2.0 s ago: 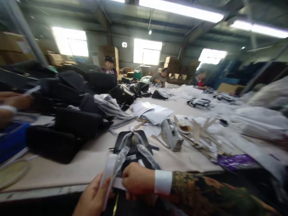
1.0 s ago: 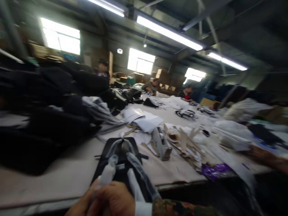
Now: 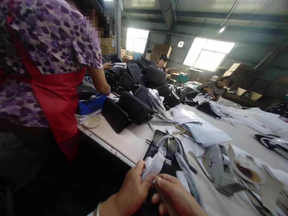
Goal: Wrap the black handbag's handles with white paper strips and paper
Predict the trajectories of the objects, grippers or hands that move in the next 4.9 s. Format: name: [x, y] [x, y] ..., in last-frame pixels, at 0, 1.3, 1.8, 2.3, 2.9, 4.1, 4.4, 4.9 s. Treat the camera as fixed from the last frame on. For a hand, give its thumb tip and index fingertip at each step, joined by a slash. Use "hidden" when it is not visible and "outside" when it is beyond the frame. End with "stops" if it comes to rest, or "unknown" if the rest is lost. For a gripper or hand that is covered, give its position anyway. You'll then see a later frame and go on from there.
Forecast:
black handbag with wrapped straps: [164, 174] [162, 181] [162, 182] [163, 183] [162, 182] [165, 180] hidden hidden
white paper strip: [149, 164] [149, 166] [149, 172] [151, 171] [147, 172] [151, 168] hidden hidden
left hand: [153, 174]/[149, 174] [155, 172]/[153, 176] [155, 178]/[155, 179] [156, 177]/[155, 180] [155, 175]/[153, 179] [155, 171]/[152, 174] unknown

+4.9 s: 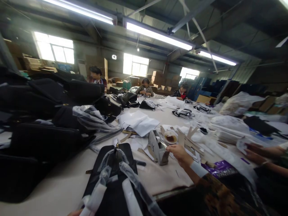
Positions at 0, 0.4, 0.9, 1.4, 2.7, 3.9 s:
black handbag with wrapped straps: hidden hidden [105, 214] [105, 214] outside outside
right hand: [167, 149]/[168, 150] [166, 162]/[168, 165] outside outside outside [152, 207]/[149, 198]

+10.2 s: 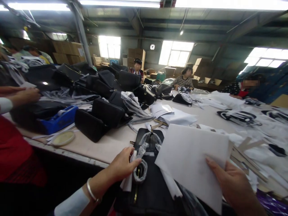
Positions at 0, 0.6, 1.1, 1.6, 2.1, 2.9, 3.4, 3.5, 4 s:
black handbag with wrapped straps: [149, 173] [150, 174] [147, 173] [148, 173] [147, 176] [145, 178] [142, 180] [142, 180] [143, 182]
white paper strip: [134, 160] [133, 164] [131, 163] [132, 161] [130, 166] [130, 164] [128, 169] [128, 174] [128, 174]
white paper sheet: [194, 162] [166, 180] [156, 179] [155, 176] [158, 182] [160, 179] [154, 180] [154, 180] [152, 182]
left hand: [140, 158]/[136, 152] [139, 162]/[140, 164] [138, 161]/[135, 154] [137, 162]/[135, 153] [135, 162]/[134, 155] [135, 160]/[134, 155] [128, 162]/[129, 157] [121, 166]/[122, 162] [113, 195]/[113, 199]
right hand: [206, 157]/[206, 158] [182, 176]/[178, 179] [172, 169]/[169, 161] [152, 197]/[144, 179] outside/[134, 209] [135, 190]/[131, 193] [123, 214]/[115, 207] outside/[114, 207] outside

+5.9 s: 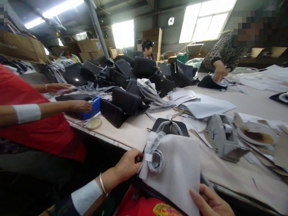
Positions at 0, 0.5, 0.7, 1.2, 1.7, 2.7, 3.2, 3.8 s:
black handbag with wrapped straps: [169, 162] [170, 163] [168, 164] [171, 158] [171, 158] [171, 158] [169, 158] [169, 155]
white paper sheet: [173, 171] [175, 173] [173, 173] [168, 170] [177, 156] [173, 164] [176, 168] [174, 164]
left hand: [145, 164]/[144, 160] [141, 172]/[138, 174] [142, 170]/[139, 173] [140, 147]/[138, 149] [197, 203]/[210, 200] [197, 165]/[196, 161] [181, 148]/[187, 140] [176, 155]/[184, 144]

